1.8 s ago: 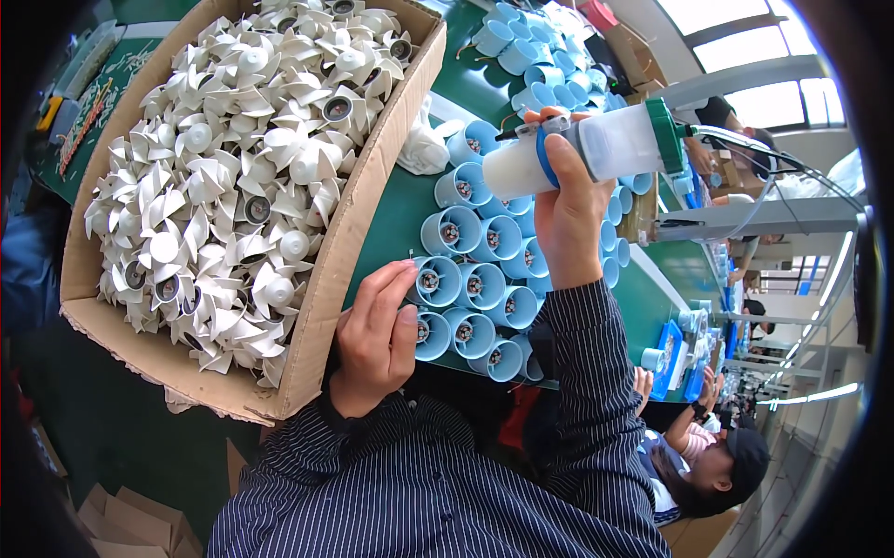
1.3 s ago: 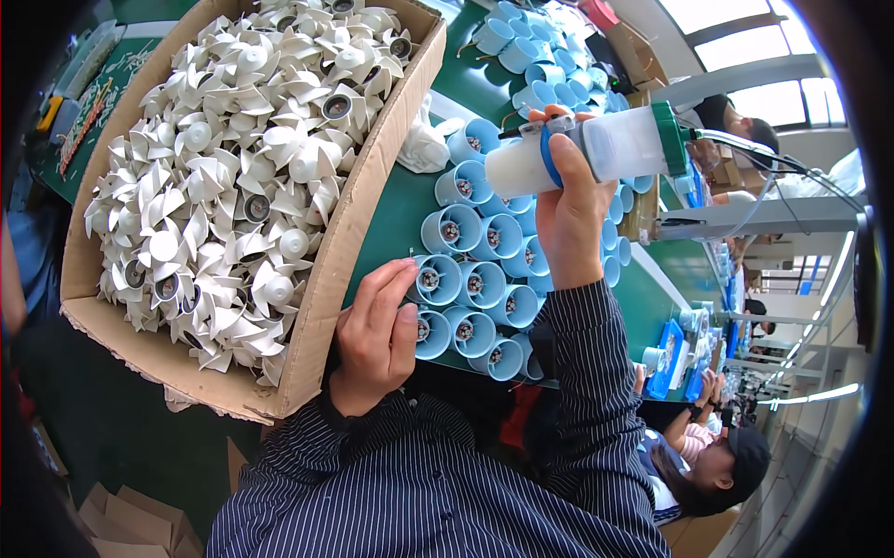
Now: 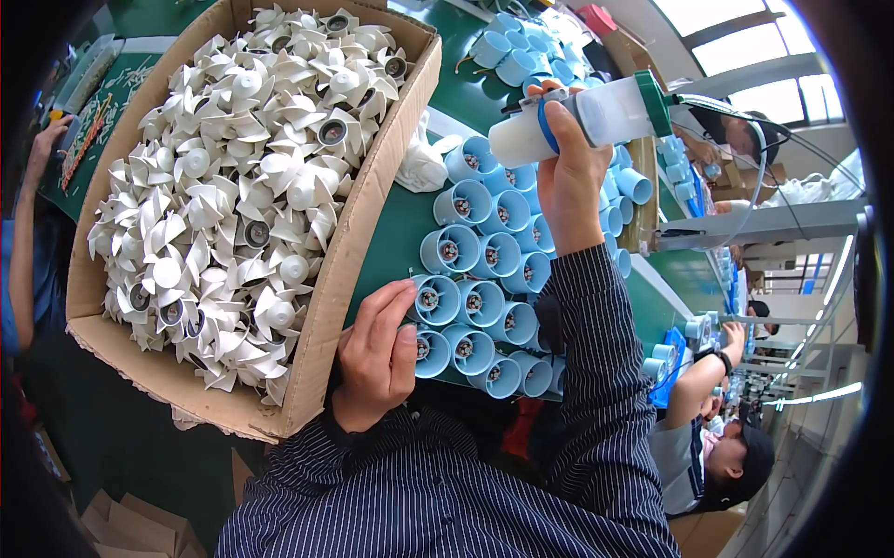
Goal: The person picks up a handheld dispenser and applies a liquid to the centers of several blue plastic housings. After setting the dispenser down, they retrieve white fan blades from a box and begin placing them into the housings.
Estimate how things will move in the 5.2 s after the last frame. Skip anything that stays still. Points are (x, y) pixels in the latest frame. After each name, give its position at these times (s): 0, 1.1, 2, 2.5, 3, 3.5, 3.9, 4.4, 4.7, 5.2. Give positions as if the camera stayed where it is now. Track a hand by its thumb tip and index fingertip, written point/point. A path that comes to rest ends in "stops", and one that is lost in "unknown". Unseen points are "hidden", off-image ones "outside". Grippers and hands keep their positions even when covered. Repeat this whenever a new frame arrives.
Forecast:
white liquid dispenser with green cap: (580, 121) (733, 260) (742, 338) stops
right hand: (553, 106)/(565, 88) (731, 229)/(734, 215) (614, 398)/(625, 386) (530, 429)/(524, 427) (477, 440)/(469, 429) (459, 424)/(453, 412) (463, 428)/(458, 417) (487, 436)/(481, 426) (491, 438)/(483, 429) (476, 421)/(468, 412)

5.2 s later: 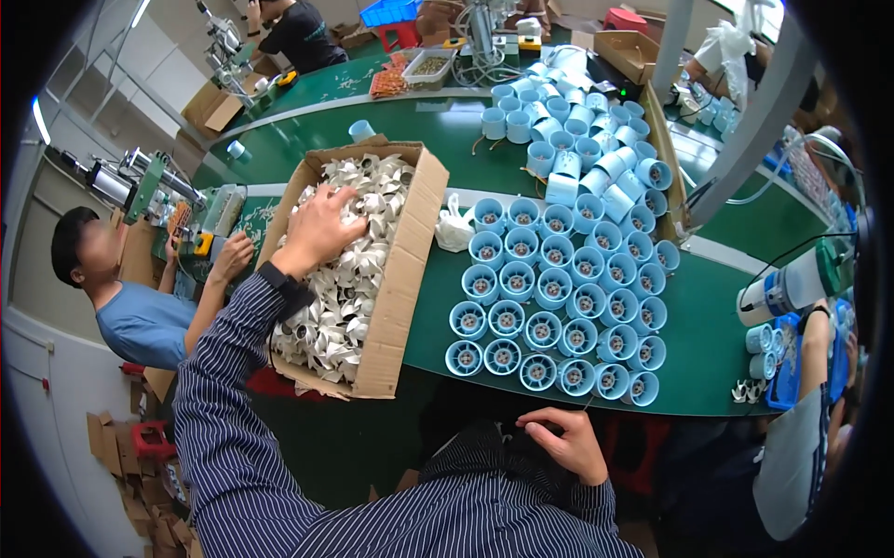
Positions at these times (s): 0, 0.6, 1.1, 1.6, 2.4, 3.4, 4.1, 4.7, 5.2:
bunch of white fan blades: hidden (327, 231) (296, 227) (501, 351) (550, 349) (557, 357) (563, 347) (554, 335) (555, 342)
white fan blade: hidden hidden hidden hidden hidden hidden (568, 378) (647, 368) (609, 371)
left hand: (359, 220)/(351, 192) (348, 238)/(346, 204) (268, 190)/(296, 175) (477, 309)/(520, 296) (533, 300)/(579, 305) (544, 313)/(592, 318) (547, 301)/(589, 304) (530, 294)/(575, 292) (531, 297)/(581, 296)
right hand: (530, 426)/(523, 418) (521, 422)/(514, 415) (514, 432)/(507, 423) (544, 378)/(553, 358) (662, 381)/(654, 381) (645, 388)/(652, 382) (582, 390)/(593, 379) (647, 377)/(652, 374) (627, 379)/(631, 379)

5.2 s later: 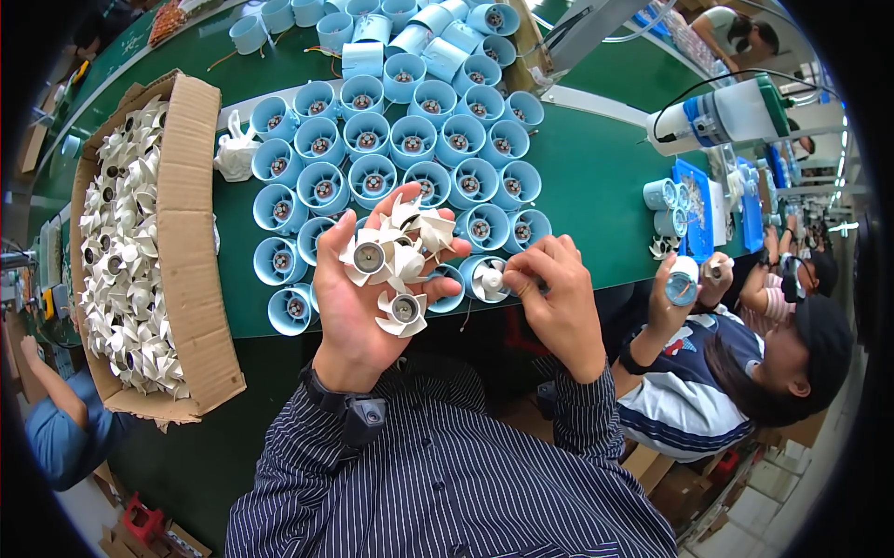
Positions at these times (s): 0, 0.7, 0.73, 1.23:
left hand: (344, 211)/(417, 186) (341, 215)/(410, 180) (339, 215)/(408, 179) (336, 229)/(388, 181)
right hand: (514, 275)/(520, 273) (440, 328)/(444, 314) (436, 329)/(440, 314) (431, 328)/(440, 299)

